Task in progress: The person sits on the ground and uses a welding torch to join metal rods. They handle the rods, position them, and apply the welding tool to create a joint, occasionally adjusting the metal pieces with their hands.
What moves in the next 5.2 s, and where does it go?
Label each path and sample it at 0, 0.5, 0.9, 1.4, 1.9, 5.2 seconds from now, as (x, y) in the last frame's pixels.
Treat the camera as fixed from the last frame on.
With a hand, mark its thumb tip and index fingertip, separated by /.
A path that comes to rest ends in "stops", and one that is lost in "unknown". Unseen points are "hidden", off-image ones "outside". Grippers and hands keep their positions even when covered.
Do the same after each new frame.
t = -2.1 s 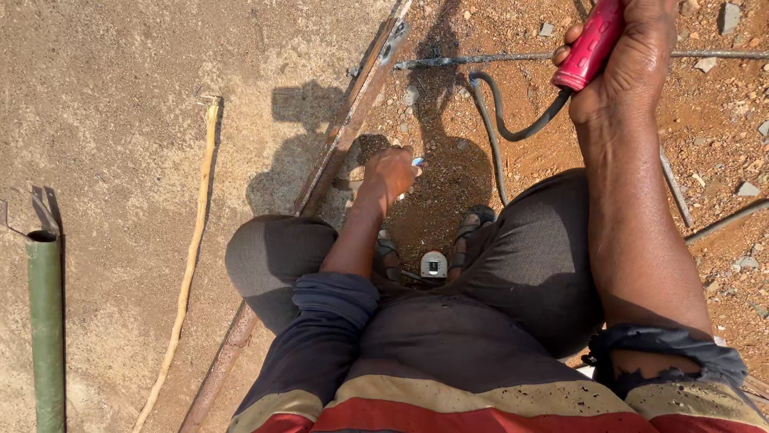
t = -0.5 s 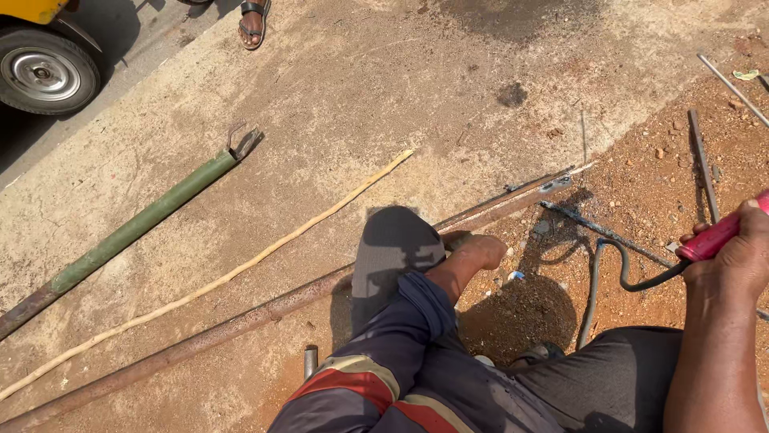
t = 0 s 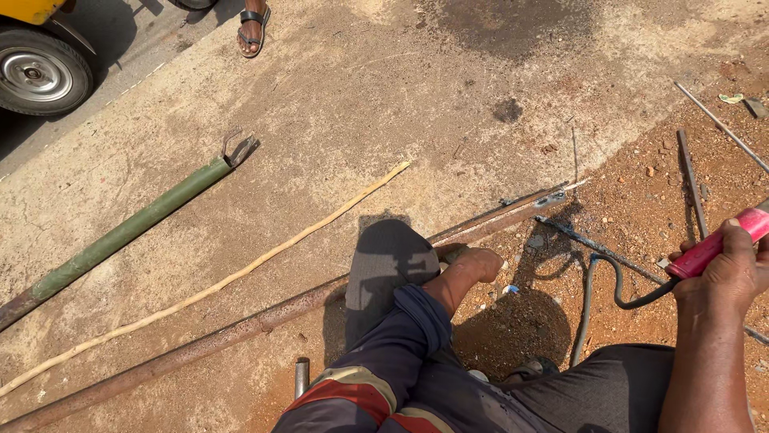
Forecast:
left hand: (485, 274)/(479, 276) (486, 274)/(484, 278) (486, 275)/(484, 277) (484, 277)/(483, 277) (488, 269)/(493, 270) (476, 263)/(479, 256)
right hand: (725, 234)/(757, 226) (719, 234)/(751, 223) (717, 237)/(746, 221) (714, 238)/(741, 224) (711, 236)/(740, 221) unknown

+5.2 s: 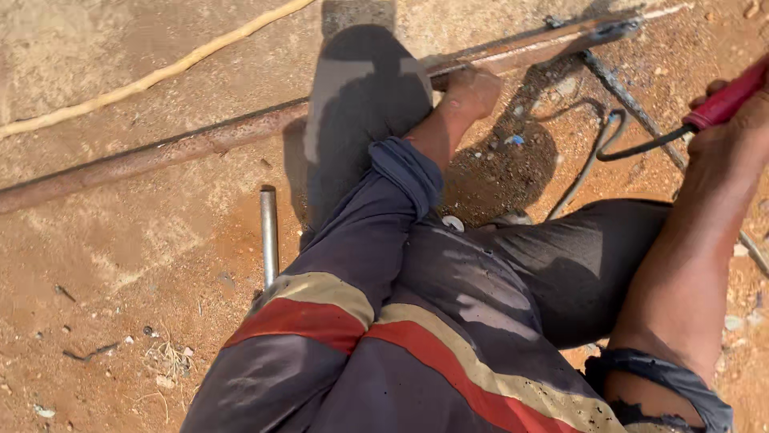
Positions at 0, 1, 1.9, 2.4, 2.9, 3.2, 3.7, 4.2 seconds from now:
red welding electrode holder: hidden (615, 212) (590, 208) (587, 205) stops
thin steel rebar rod: (517, 51) (476, 60) stops
left hand: (479, 98)/(484, 90) (493, 54)/(484, 51) (494, 38)/(488, 48) (495, 40)/(492, 42) (499, 39)/(494, 42) (494, 39)/(489, 41) (497, 39)/(494, 43) (496, 34)/(488, 53)

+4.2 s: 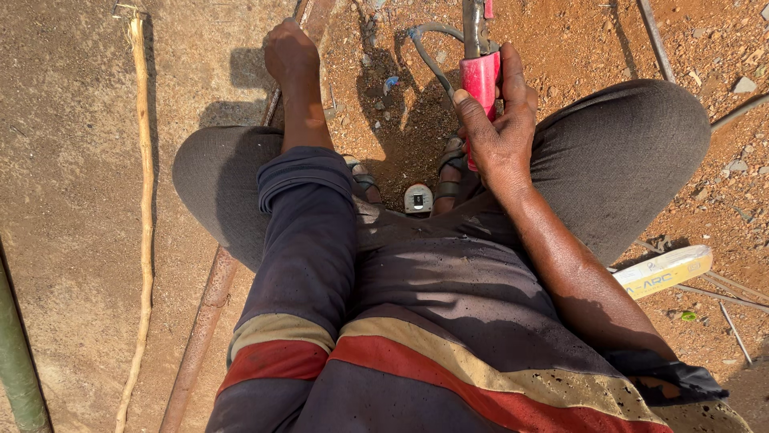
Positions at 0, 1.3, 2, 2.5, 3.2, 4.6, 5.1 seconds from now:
red welding electrode holder: (479, 75) (477, 72) (468, 69) (470, 63) (469, 58) (464, 53) (452, 56)
thin steel rebar rod: (288, 45) (288, 46) (284, 51) (290, 49) (296, 37) (318, 43) (285, 53)
left hand: (282, 11)/(298, 27) (288, 34)/(283, 23) (305, 43)/(273, 33) (293, 43)/(270, 39) (291, 50)/(269, 40) (321, 37)/(282, 22) (288, 65)/(282, 78)
right hand: (462, 99)/(512, 50) (459, 93)/(511, 44) (450, 95)/(500, 39) (453, 88)/(504, 30) (451, 89)/(503, 27) (447, 84)/(496, 25) (436, 83)/(487, 26)

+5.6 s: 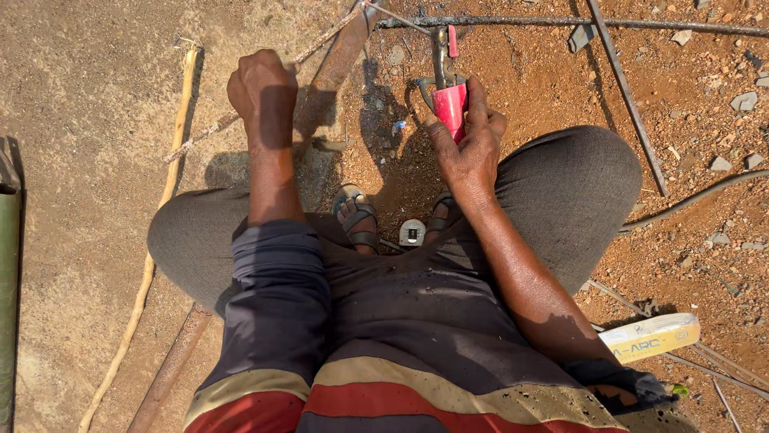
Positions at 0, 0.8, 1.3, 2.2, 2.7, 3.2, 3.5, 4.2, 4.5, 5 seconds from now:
red welding electrode holder: (449, 102) (460, 106) (460, 108) (496, 105) (481, 107) (488, 126) (505, 134) (494, 123) (491, 120) (490, 115)
long rusty metal pipe: (190, 333) (190, 333) (190, 333) (190, 333) (205, 301) (226, 310) (223, 304) (232, 302) (233, 300) (226, 305)
thin steel rebar rod: (267, 81) (249, 44) (236, 18) (175, 58) (278, 78) stops
right hand: (433, 126)/(479, 82) (444, 128)/(490, 86) (445, 130)/(489, 88) (479, 123)/(527, 88) (463, 126)/(511, 84) (468, 146)/(522, 101) (483, 152)/(539, 113) (474, 140)/(526, 104) (471, 138)/(522, 100) (469, 133)/(522, 96)

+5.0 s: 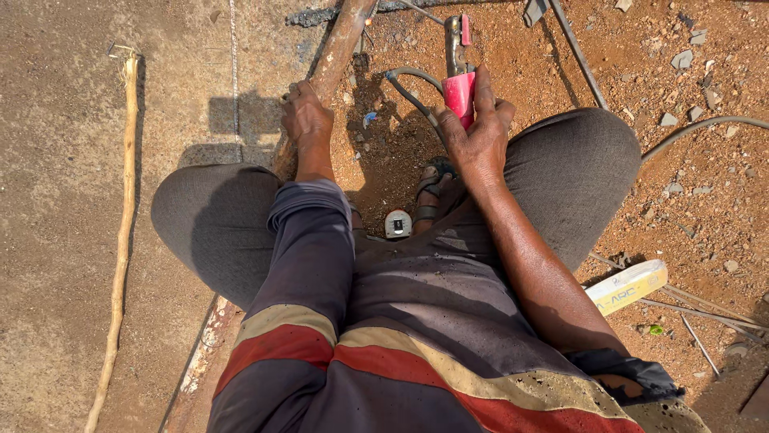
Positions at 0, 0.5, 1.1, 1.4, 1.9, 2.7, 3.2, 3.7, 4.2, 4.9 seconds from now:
red welding electrode holder: (459, 93) (427, 97) (443, 107) (426, 123) (429, 113) (403, 109) (414, 111) (409, 105) stops
long rusty metal pipe: (214, 327) (195, 338) (196, 337) (202, 338) (185, 352) (174, 343) (172, 335) stops
left hand: (330, 110)/(301, 82) (281, 130)/(262, 109) (278, 110)/(280, 116) (286, 120)/(273, 113) (277, 132)/(260, 108) (265, 116)/(236, 92) (264, 117)/(236, 91) (266, 119)/(239, 97) stops
right hand: (442, 113)/(488, 71) (410, 115)/(454, 69) (429, 113)/(466, 84) (411, 125)/(447, 108) (411, 122)/(449, 92) (389, 131)/(429, 84) (397, 126)/(437, 84) (396, 127)/(433, 80) stops

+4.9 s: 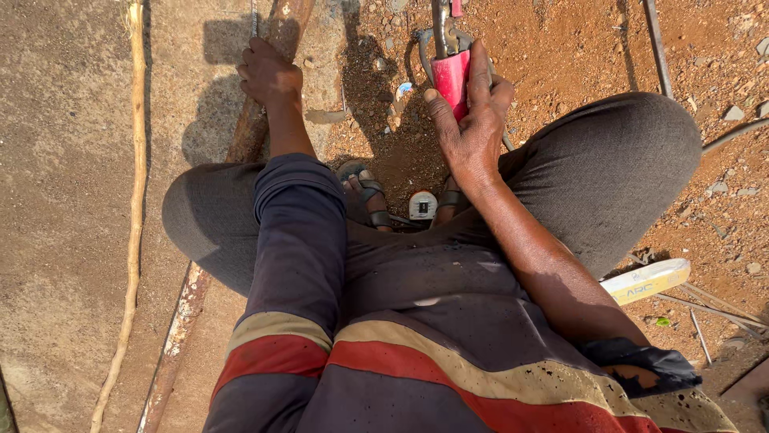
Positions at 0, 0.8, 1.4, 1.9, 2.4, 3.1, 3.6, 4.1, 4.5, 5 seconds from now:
left hand: (287, 69)/(255, 44) (291, 57)/(253, 29) (286, 53)/(255, 28) (289, 51)/(253, 28) (294, 59)/(253, 27) (293, 53)/(251, 23) (289, 45)/(247, 18) (292, 52)/(252, 25) stops
right hand: (432, 97)/(484, 48) (434, 80)/(485, 37) stops

